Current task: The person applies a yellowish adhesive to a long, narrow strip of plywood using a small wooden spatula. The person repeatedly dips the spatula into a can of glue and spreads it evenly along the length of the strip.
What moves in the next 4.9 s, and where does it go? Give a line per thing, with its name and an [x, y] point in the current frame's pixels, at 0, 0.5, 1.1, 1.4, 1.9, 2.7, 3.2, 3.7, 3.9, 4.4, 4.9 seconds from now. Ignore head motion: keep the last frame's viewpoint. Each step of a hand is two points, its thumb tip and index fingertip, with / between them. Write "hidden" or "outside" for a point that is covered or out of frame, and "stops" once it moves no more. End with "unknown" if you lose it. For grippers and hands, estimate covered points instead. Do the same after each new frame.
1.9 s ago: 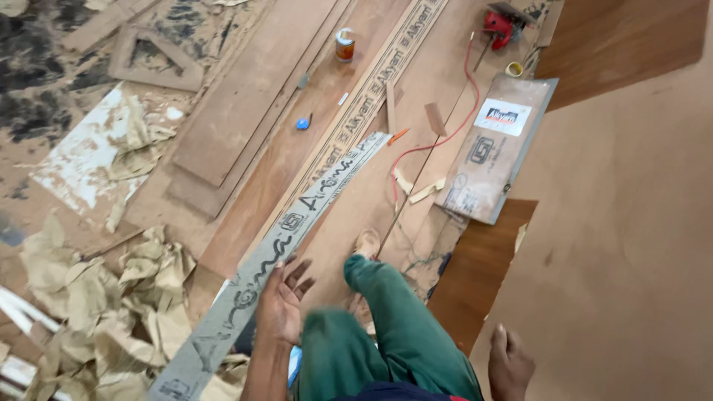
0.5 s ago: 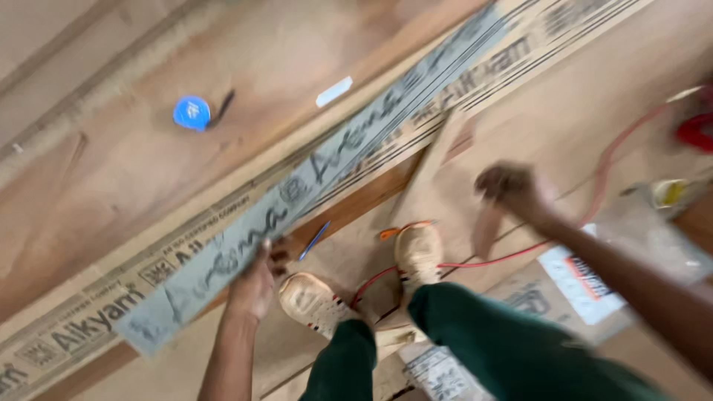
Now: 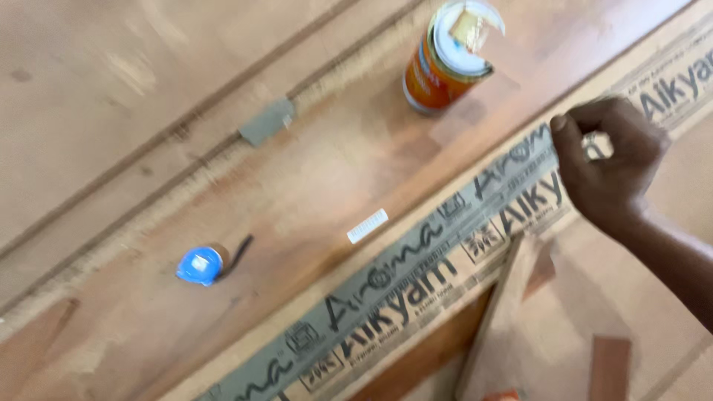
long grey Aroma laminate strip: [351, 299] [339, 270] [325, 168] [325, 168] [325, 168] [325, 168] [325, 168] [325, 168] [325, 168] [318, 168] [319, 167]
orange glue can: [446, 65] [424, 72] [320, 157] [309, 162] [298, 145] [308, 134] [304, 131] [298, 125] stops
round metal can lid: [459, 42] [432, 51] [314, 150] [302, 154] [295, 135] [302, 123] [270, 118] [264, 143] [262, 145] [255, 143] [255, 143]
small brown wooden spatula: [477, 33] [441, 46] [324, 144] [314, 138] [363, 111] [350, 107] [333, 98] [327, 101] [326, 103] [315, 93] [284, 98]
left hand: [257, 336]/[262, 339] [268, 330]/[256, 325] [307, 190]/[289, 136] [293, 183]/[284, 117] [291, 166]/[290, 112] [280, 127]/[291, 92] [285, 124]/[296, 132] [268, 154]/[273, 152] [265, 187]/[265, 161] [262, 203]/[261, 198] [271, 258]/[254, 216]
right hand: [550, 115]/[557, 124] [432, 91]/[443, 37] [346, 162]/[351, 136] [332, 151]/[320, 121] [366, 138]/[369, 124] [344, 132]/[357, 124] [321, 116]/[335, 117] [313, 124]/[329, 121] [313, 123]/[328, 124] [329, 95]/[333, 98] [297, 87]/[299, 78]

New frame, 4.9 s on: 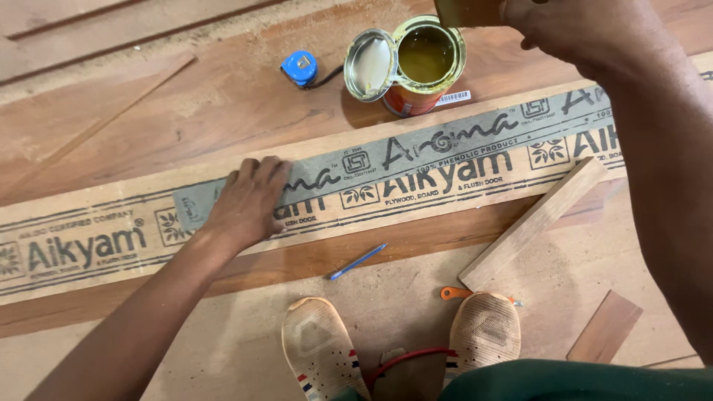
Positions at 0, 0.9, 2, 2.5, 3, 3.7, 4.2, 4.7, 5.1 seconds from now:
long grey Aroma laminate strip: [421, 146] [439, 148] [440, 162] [436, 153] [437, 142] [485, 132] [549, 102] [576, 96] [576, 97]
small brown wooden spatula: [474, 11] [429, 43] [458, 18] [475, 42] [497, 16] [523, 14] [614, 107] [593, 106] [554, 130]
left hand: [282, 229]/[287, 159] [309, 221]/[314, 163] [220, 242]/[235, 229] [209, 229]/[229, 211] [206, 219]/[222, 203] [258, 210]/[273, 198] [292, 188]/[311, 170] [305, 195]/[330, 156] [316, 196]/[340, 164]
right hand: [503, 7]/outside [442, 22]/[448, 17] [495, 2]/[498, 8] [509, 31]/[510, 35] [543, 5]/[544, 9] [577, 30]/[585, 17] [632, 139]/[645, 139] [586, 140]/[593, 137] [551, 165]/[556, 160]

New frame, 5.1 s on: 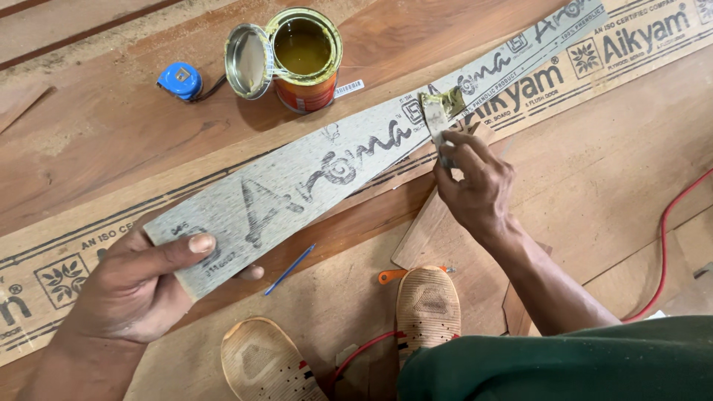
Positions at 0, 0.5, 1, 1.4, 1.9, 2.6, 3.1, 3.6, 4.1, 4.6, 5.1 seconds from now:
long grey Aroma laminate strip: [443, 100] [429, 112] [429, 122] [436, 119] [447, 118] [446, 117] [435, 114] [435, 118] [434, 120] [435, 128] [436, 113]
small brown wooden spatula: [438, 126] [391, 164] [363, 205] [456, 143] [502, 82] [484, 99] [437, 143] [446, 117] [466, 103] [433, 102] [371, 217]
left hand: [201, 241]/[227, 197] [239, 243]/[261, 199] [238, 252]/[248, 217] [248, 273]/[257, 248] [297, 269]/[308, 232] [291, 268]/[305, 233] [293, 267]/[309, 229] [295, 272]/[313, 233] [290, 278]/[305, 231] [289, 275]/[304, 234] [284, 260]/[303, 222]
right hand: [442, 158]/[444, 154] [404, 197]/[403, 192] [383, 240]/[379, 235] [477, 142]/[484, 136] [510, 84]/[509, 68] [493, 94]/[493, 87] [453, 144]/[452, 137] [455, 115]/[453, 110] [485, 100]/[481, 93] [451, 103]/[453, 112] [392, 249]/[384, 240]

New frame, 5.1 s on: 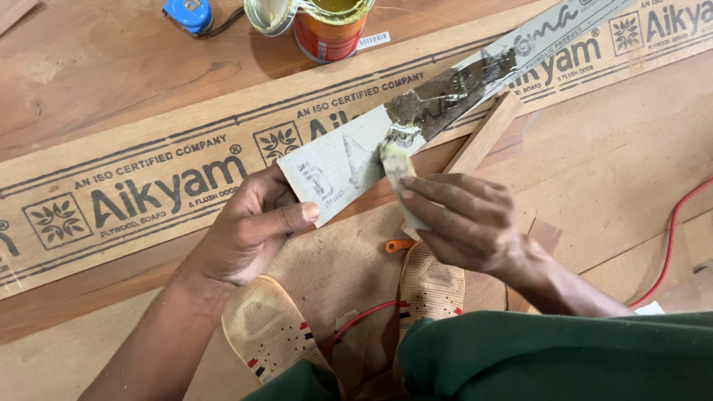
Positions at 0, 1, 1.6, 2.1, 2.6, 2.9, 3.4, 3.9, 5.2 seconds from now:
long grey Aroma laminate strip: [496, 65] [490, 69] [491, 69] [492, 70] [485, 72] [485, 69] [478, 74] [490, 68] [478, 68]
small brown wooden spatula: [401, 176] [436, 125] [501, 64] [452, 88] [422, 133] [387, 212] [432, 115] [447, 103] [457, 106]
left hand: [309, 212]/[327, 175] [304, 220]/[306, 146] [282, 164]/[317, 140] [301, 181]/[327, 154] [286, 178]/[316, 153] [292, 177]/[314, 153] [306, 175]/[327, 149] [309, 177]/[324, 149] [282, 155]/[315, 140]
right hand: [419, 213]/[414, 201] [457, 131]/[453, 127] [520, 70]/[510, 66] [462, 83]/[460, 78] [460, 142]/[449, 133] [405, 215]/[395, 216] [448, 112]/[446, 121] [465, 99]/[458, 95] [474, 101]/[474, 121]

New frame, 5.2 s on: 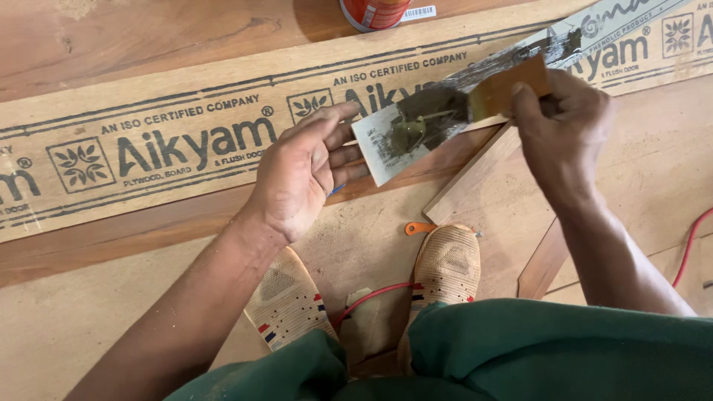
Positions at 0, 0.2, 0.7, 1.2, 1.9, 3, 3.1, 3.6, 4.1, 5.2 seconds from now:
small brown wooden spatula: [508, 89] [460, 106] [411, 105] [414, 167] [455, 117] [553, 67] [581, 47] [497, 96] [491, 107] [458, 147]
left hand: [329, 115]/[359, 107] [307, 99]/[359, 110] [272, 93]/[360, 113] [338, 116]/[348, 105] [344, 129]/[350, 112] [346, 123]/[351, 102] [349, 120]/[354, 98] [348, 120]/[354, 96] [343, 125]/[350, 96] [346, 125]/[354, 96]
right hand: [528, 86]/[523, 107] [474, 109]/[465, 109] [434, 107]/[424, 113] [425, 195]/[419, 182] [469, 117]/[463, 114] [575, 73]/[564, 69] [603, 63]/[589, 51] [512, 100]/[508, 92] [501, 117]/[496, 115] [476, 158]/[464, 150]

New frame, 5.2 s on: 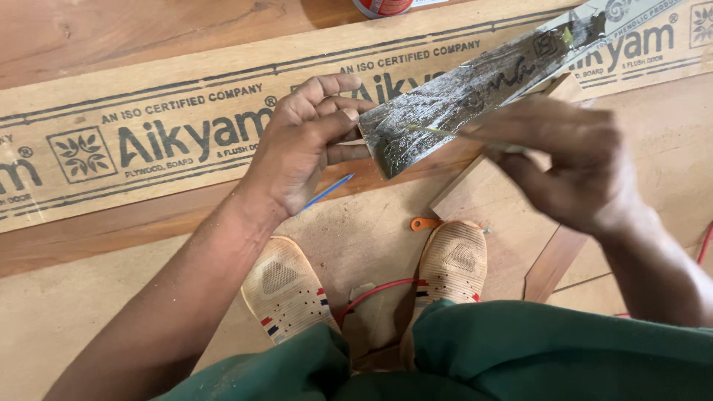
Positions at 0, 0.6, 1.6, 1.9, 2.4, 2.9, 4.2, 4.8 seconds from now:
long grey Aroma laminate strip: [574, 31] [589, 21] [544, 33] [545, 33] [544, 29] [544, 29] [463, 73] [430, 84]
small brown wooden spatula: [468, 136] [527, 76] [588, 50] [545, 51] [508, 85] [529, 56] [571, 65] [508, 64]
left hand: [350, 112]/[359, 81] [345, 111]/[353, 86] [348, 133]/[318, 74] [342, 123]/[351, 88] [358, 143]/[354, 94] [352, 141]/[353, 90] [253, 163]/[258, 107] [277, 162]/[275, 97]
right hand: [487, 149]/[475, 139] [541, 79]/[534, 68] [603, 52]/[591, 59] [555, 57]/[549, 45] [517, 89]/[507, 83] [545, 56]/[534, 51] [584, 65]/[572, 67] [519, 69]/[517, 81]

